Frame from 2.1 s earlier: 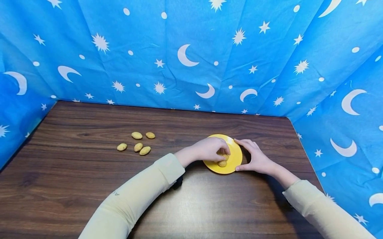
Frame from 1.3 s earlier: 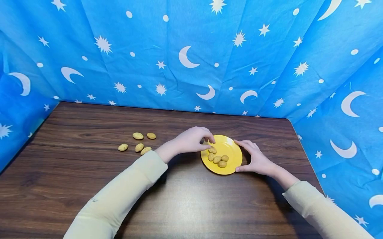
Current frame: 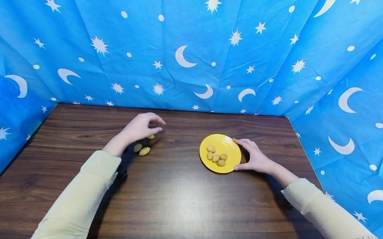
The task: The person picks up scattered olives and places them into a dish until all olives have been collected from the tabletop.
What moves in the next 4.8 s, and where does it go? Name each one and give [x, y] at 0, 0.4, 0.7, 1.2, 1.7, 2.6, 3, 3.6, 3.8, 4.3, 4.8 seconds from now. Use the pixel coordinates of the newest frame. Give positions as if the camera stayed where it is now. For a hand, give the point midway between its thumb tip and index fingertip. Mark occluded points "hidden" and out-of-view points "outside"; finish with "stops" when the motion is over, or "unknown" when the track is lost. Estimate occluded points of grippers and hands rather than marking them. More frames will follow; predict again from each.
yellow-green olive: [151, 137] [151, 137] [151, 137] [150, 136] [150, 136] [162, 135] [173, 136] [194, 139] [199, 140] [212, 145] [218, 149]
left hand: [155, 126] [148, 128] [145, 131] [143, 134] [143, 135] [154, 134] [165, 135] [186, 138] [192, 140] [204, 145] [210, 149]

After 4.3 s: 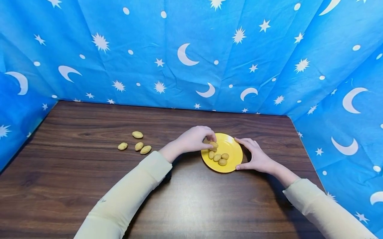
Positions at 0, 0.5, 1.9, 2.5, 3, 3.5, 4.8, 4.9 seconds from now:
yellow-green olive: [214, 144] [219, 148] stops
left hand: [206, 144] [211, 148] [203, 142] [181, 135] [163, 135] [149, 138] [142, 149] [142, 148]

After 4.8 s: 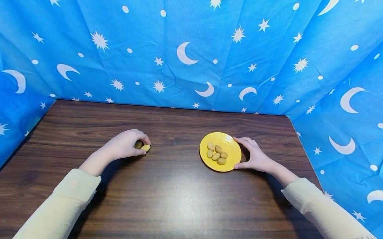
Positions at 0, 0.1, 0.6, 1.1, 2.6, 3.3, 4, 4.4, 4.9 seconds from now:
yellow-green olive: [145, 148] [145, 148] [151, 143] [162, 141] [201, 139] [214, 136] [216, 140] stops
left hand: [141, 148] [141, 147] [146, 143] [157, 141] [196, 139] [208, 136] [210, 139] [210, 140] [205, 137]

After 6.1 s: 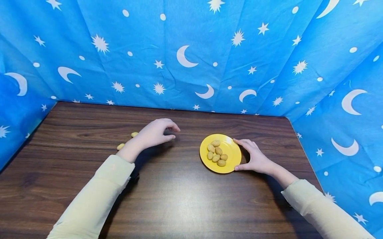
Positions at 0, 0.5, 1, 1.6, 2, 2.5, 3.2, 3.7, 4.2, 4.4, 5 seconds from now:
yellow-green olive: [138, 148] [138, 148] [138, 148] [138, 148] [138, 147] [140, 145] [153, 139] [171, 136] [190, 136] [198, 136] [214, 138]
left hand: [169, 133] [152, 135] [139, 140] [134, 144] [133, 147] [134, 145] [147, 139] [164, 136] [183, 136] [192, 136] [206, 139]

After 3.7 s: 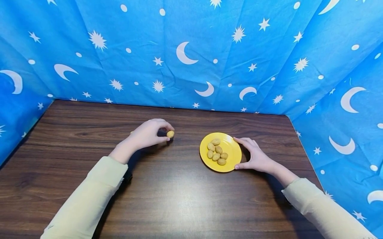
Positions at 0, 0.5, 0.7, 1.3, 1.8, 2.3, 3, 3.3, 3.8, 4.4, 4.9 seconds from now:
yellow-green olive: [171, 134] [190, 135] [198, 135] [214, 137] [223, 141] [226, 144] [226, 146] stops
left hand: [164, 134] [183, 135] [192, 135] [206, 138] [216, 142] [218, 144] [219, 145] [217, 144] [205, 134] [177, 126] [150, 123]

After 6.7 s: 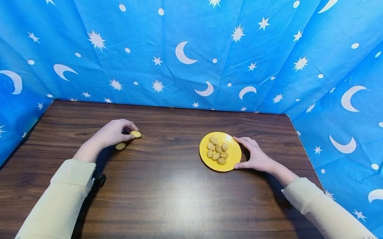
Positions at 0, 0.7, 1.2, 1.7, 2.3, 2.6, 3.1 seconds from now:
yellow-green olive: [136, 134] [145, 131] [160, 130] [178, 129] [195, 130] [203, 131] [214, 134]
left hand: [130, 133] [139, 130] [153, 129] [171, 129] [188, 130] [196, 131] [207, 134]

